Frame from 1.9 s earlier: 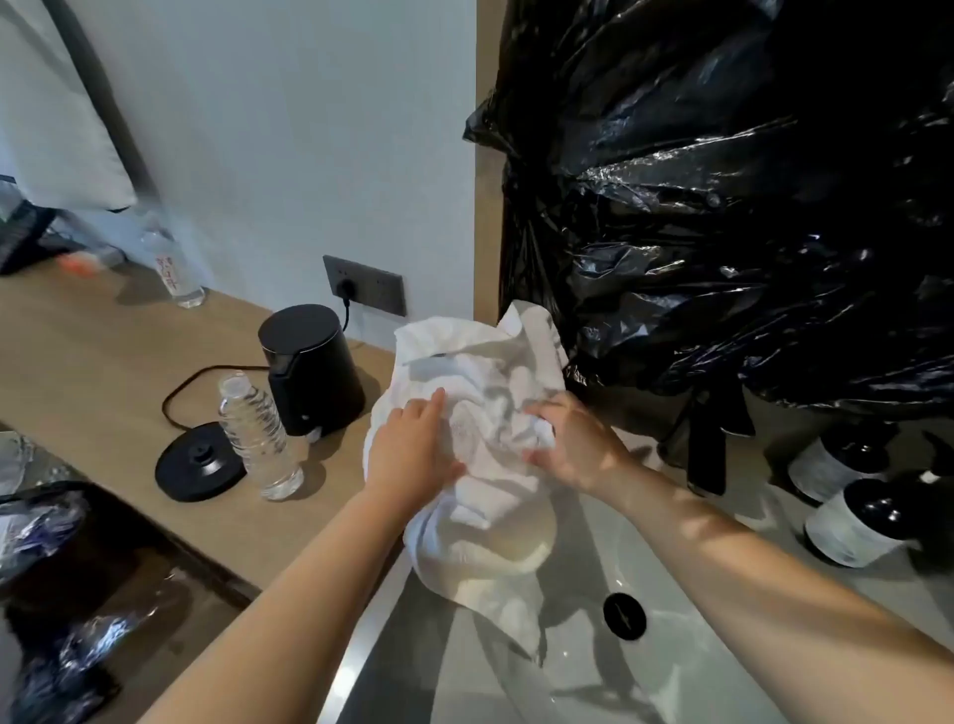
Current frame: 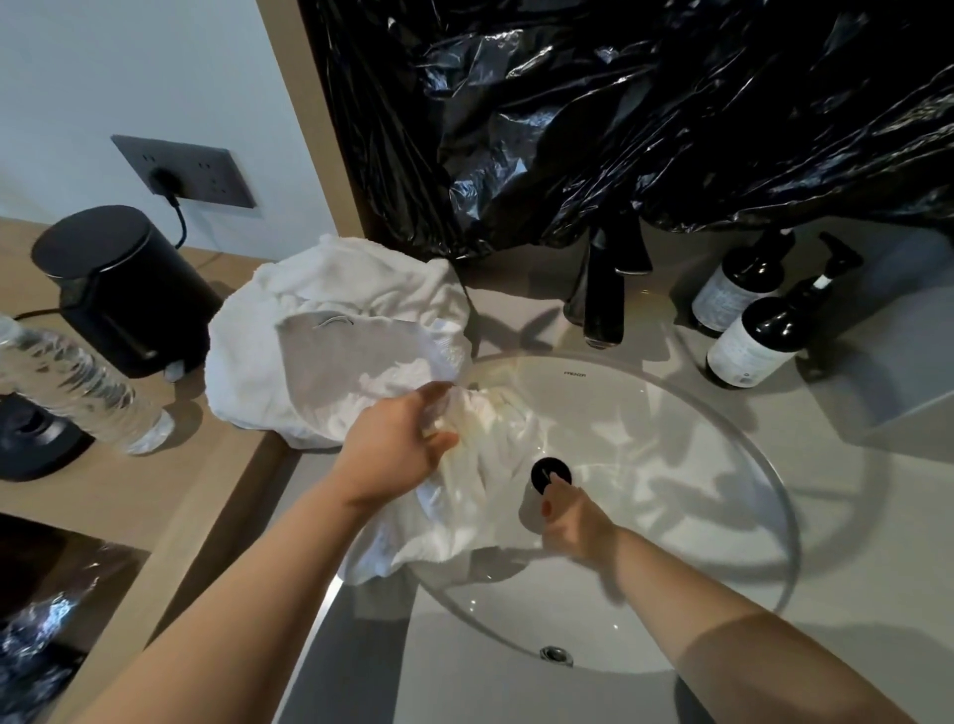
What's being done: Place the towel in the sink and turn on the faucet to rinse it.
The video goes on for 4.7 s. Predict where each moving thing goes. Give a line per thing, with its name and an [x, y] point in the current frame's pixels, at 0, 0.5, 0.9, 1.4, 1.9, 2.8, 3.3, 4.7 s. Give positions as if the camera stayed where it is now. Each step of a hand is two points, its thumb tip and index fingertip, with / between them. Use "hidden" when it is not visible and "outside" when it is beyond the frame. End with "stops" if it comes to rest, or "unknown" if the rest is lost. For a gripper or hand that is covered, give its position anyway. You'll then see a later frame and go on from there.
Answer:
white hand towel: [417, 463] [422, 467] [427, 468] [438, 466] [460, 461] [459, 460] [462, 454] [599, 517]
dark metal faucet lever: [629, 243] [629, 243] [629, 243] [629, 243] [629, 243] [651, 235] [646, 216] [646, 210]
left hand: [457, 425]/[452, 368] [457, 425]/[452, 367] [459, 425]/[453, 369] [468, 420]/[465, 368] [489, 407]/[475, 352] [473, 398]/[457, 351] [467, 401]/[455, 363] [561, 467]/[549, 406]
right hand: [521, 549]/[549, 506] [540, 517]/[547, 502] [540, 523]/[547, 520] [686, 330]/[659, 350] [628, 264]/[609, 298] [679, 255]/[668, 277] [675, 210]/[660, 239] [699, 406]/[686, 406]

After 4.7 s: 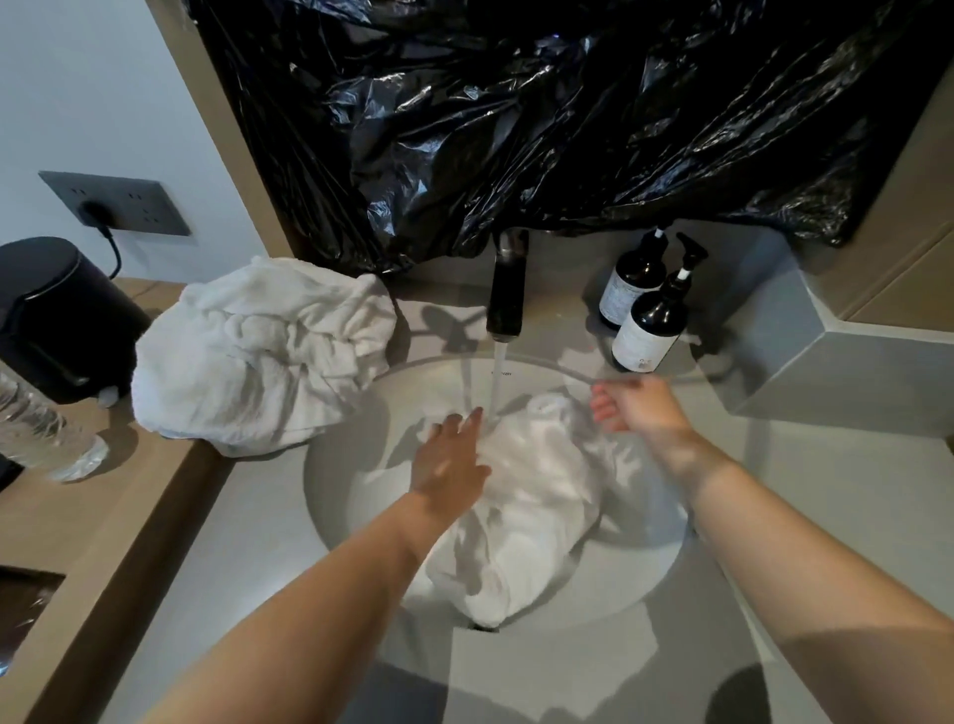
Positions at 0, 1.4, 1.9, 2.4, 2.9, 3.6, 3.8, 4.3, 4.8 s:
white hand towel: [525, 500] [489, 501] [486, 505] [495, 513] [491, 471] [499, 486] [496, 474] [483, 489] [492, 479]
left hand: [488, 457]/[476, 403] [470, 427]/[469, 430] [450, 462]/[456, 407] [475, 485]/[474, 465] [477, 426]/[461, 412] [483, 462]/[482, 447] [484, 451]/[484, 440] [469, 463]/[471, 427] [450, 471]/[470, 436]
right hand: [602, 390]/[591, 391] [512, 464]/[535, 417] [503, 474]/[536, 417] [534, 489]/[542, 476] [540, 422]/[536, 391] [532, 458]/[533, 465] [521, 437]/[529, 446] [516, 512]/[513, 436] [521, 477]/[515, 451]

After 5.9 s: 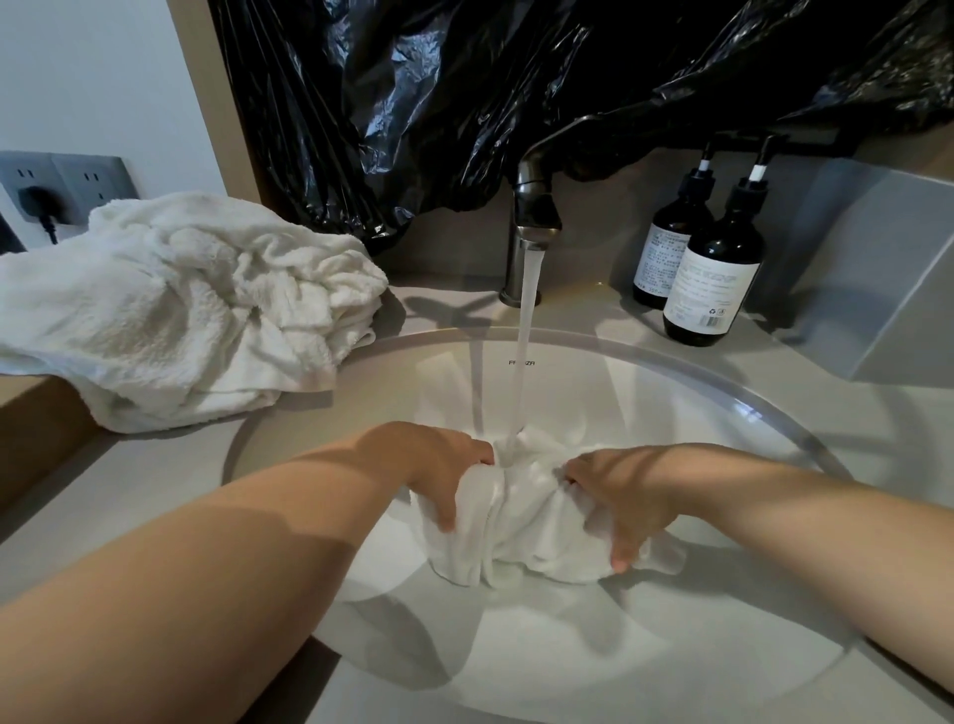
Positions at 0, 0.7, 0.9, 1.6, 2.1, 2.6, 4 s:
white hand towel: [529, 515] [506, 484] [516, 507] [524, 500] [537, 470] [538, 532] [532, 512]
left hand: [449, 529]/[487, 475] [470, 444]/[466, 397] [478, 547]/[495, 446] [482, 434]/[475, 432] [486, 434]/[497, 404] [485, 502]/[472, 462] [419, 446]/[454, 439]
right hand: [613, 561]/[575, 489] [558, 444]/[553, 405] [578, 532]/[553, 469] [584, 444]/[577, 415] [593, 436]/[579, 411] [578, 504]/[582, 449] [608, 459]/[577, 437]

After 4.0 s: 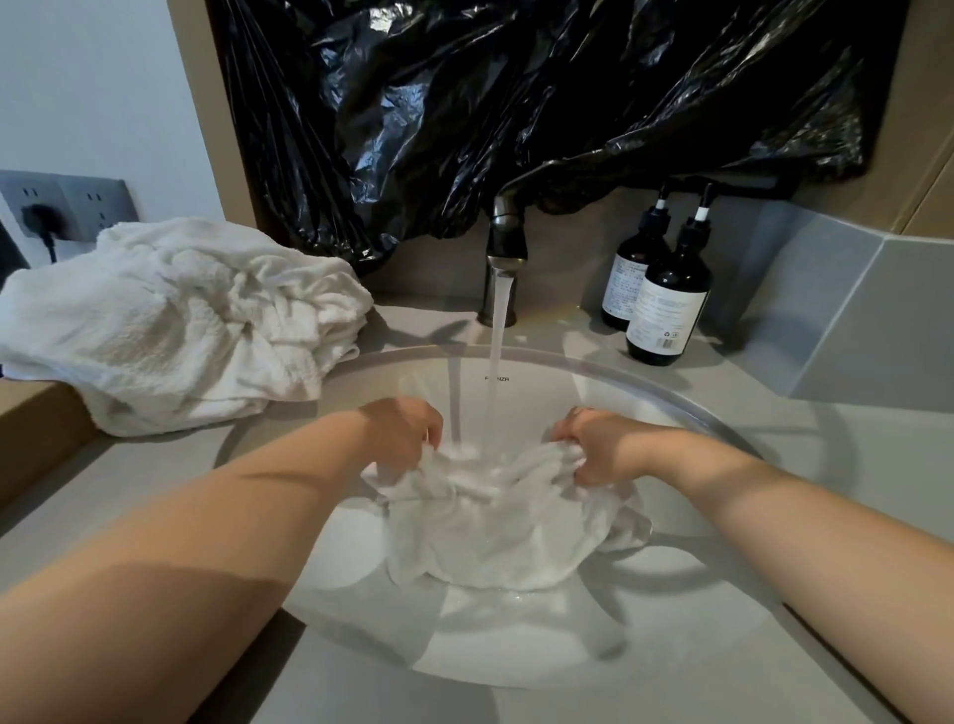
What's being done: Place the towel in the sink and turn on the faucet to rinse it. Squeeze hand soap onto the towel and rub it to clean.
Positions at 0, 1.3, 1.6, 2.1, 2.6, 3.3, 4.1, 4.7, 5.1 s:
white hand towel: [504, 519] [455, 503] [460, 484] [466, 504] [459, 503] [471, 506] [477, 492] [468, 498] [458, 506]
dark soap pump bottle with white label: [668, 306] [668, 306] [668, 306] [668, 306] [668, 306] [668, 306] [639, 331] [586, 483] [566, 508]
dark metal faucet lever: [534, 175] [534, 175] [534, 175] [534, 175] [526, 177] [539, 199] stops
left hand: [398, 456]/[432, 450] [463, 443]/[454, 441] [463, 408]/[445, 420] [420, 451]/[425, 441] [428, 451]/[434, 431] [464, 460]/[466, 432] [461, 431]/[464, 417] [436, 450]/[441, 427] [444, 456]/[450, 437]
right hand: [574, 470]/[547, 449] [505, 438]/[501, 396] [515, 422]/[511, 425] [565, 350]/[545, 334] [549, 242]/[538, 158] [584, 306]/[582, 231] [666, 208]/[654, 222] [571, 373]/[586, 391] [530, 399]/[529, 448]

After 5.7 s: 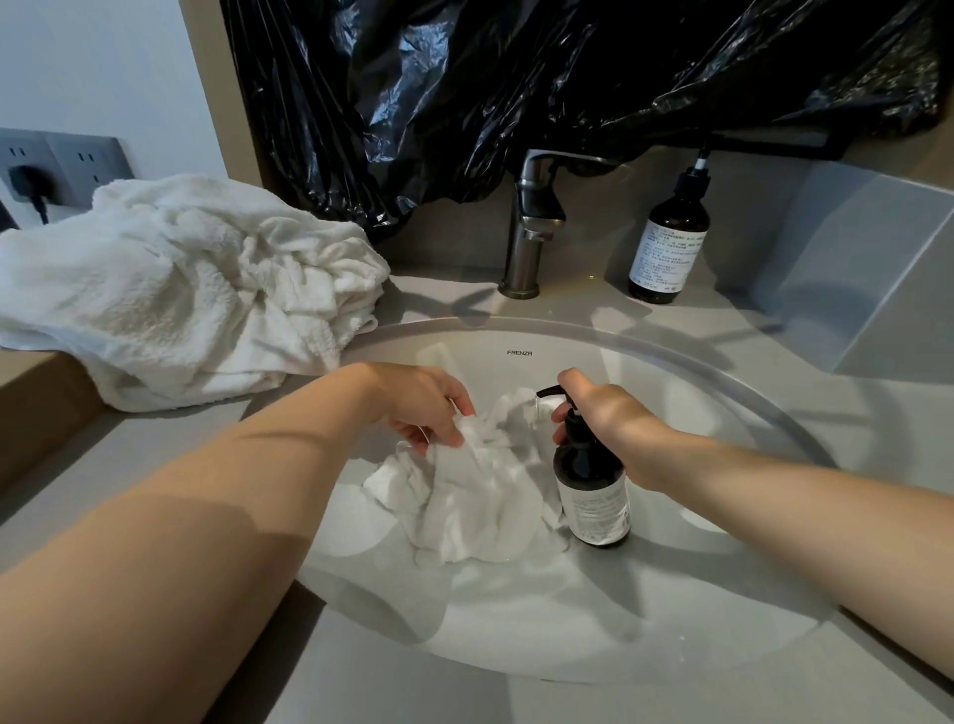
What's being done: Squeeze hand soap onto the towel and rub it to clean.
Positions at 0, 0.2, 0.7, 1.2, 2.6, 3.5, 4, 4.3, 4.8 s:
white hand towel: [477, 485] [473, 486] [478, 490] [478, 496] [484, 507] [482, 508] [480, 513] [485, 517] [487, 500]
dark soap pump bottle with white label: [592, 490] [591, 490] [589, 490] [592, 490] [590, 491] [590, 493] [592, 494] [592, 496] [604, 466]
left hand: [454, 442]/[471, 422] [457, 444]/[474, 421] [470, 455]/[480, 427] [486, 468]/[493, 435] [453, 515]/[498, 512] [488, 490]/[477, 465] [500, 487]/[493, 463] [533, 491]/[529, 437] [507, 461]/[503, 445]
right hand: [560, 380]/[551, 422] [560, 383]/[549, 420] [554, 378]/[562, 420] [558, 364]/[567, 405] [565, 375]/[571, 404] [561, 377]/[568, 404] [571, 365]/[575, 397] [574, 431]/[584, 430] [612, 369]/[607, 370]

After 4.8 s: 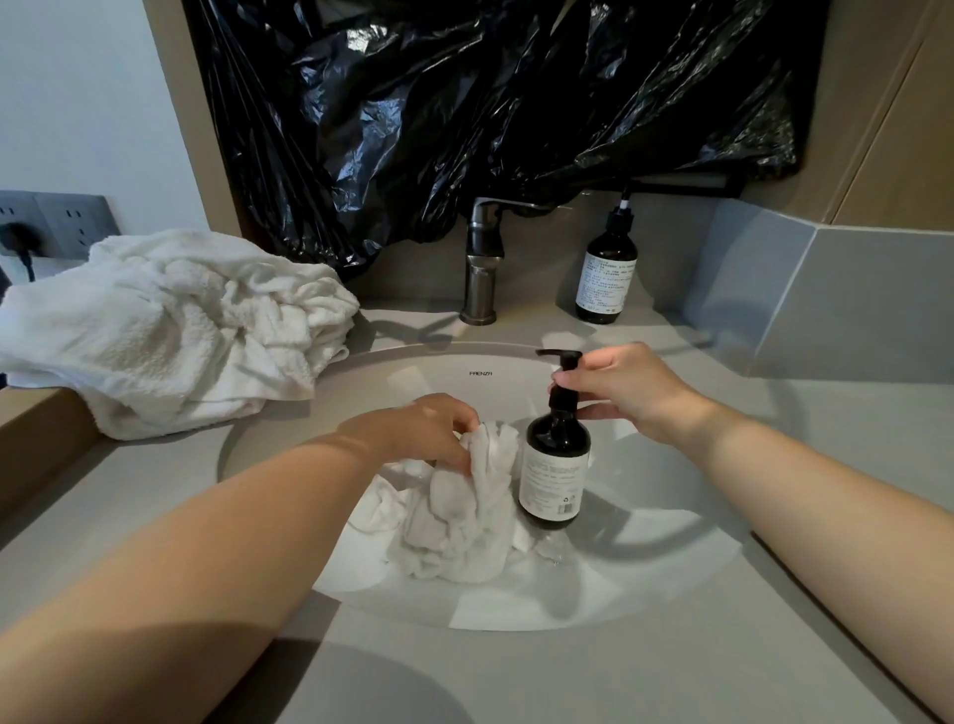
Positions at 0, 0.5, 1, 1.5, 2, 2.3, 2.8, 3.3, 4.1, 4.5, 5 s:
white hand towel: [455, 508] [459, 488] [464, 487] [455, 486] [473, 476] [466, 465] [463, 478] [480, 480] [467, 549] [468, 510] [495, 506]
dark soap pump bottle with white label: [555, 467] [593, 321] [600, 288] stops
left hand: [471, 470]/[467, 456] [481, 411]/[481, 390] [478, 403]/[481, 388] [455, 399]/[464, 390] [482, 438]/[473, 429] [455, 355]/[464, 370] [466, 374]/[486, 383] [464, 419]/[464, 423] [450, 515]/[466, 492] [442, 448]/[464, 457] [493, 499]/[471, 489]
right hand: [556, 381]/[553, 383] [618, 226]/[623, 248] [617, 201]/[627, 227] [554, 325]/[533, 305] [510, 375]/[507, 379] [497, 353]/[503, 370] [470, 370]/[475, 394] [523, 390]/[530, 410] [522, 545]/[504, 498] [497, 464]/[512, 468] [529, 469]/[522, 457]

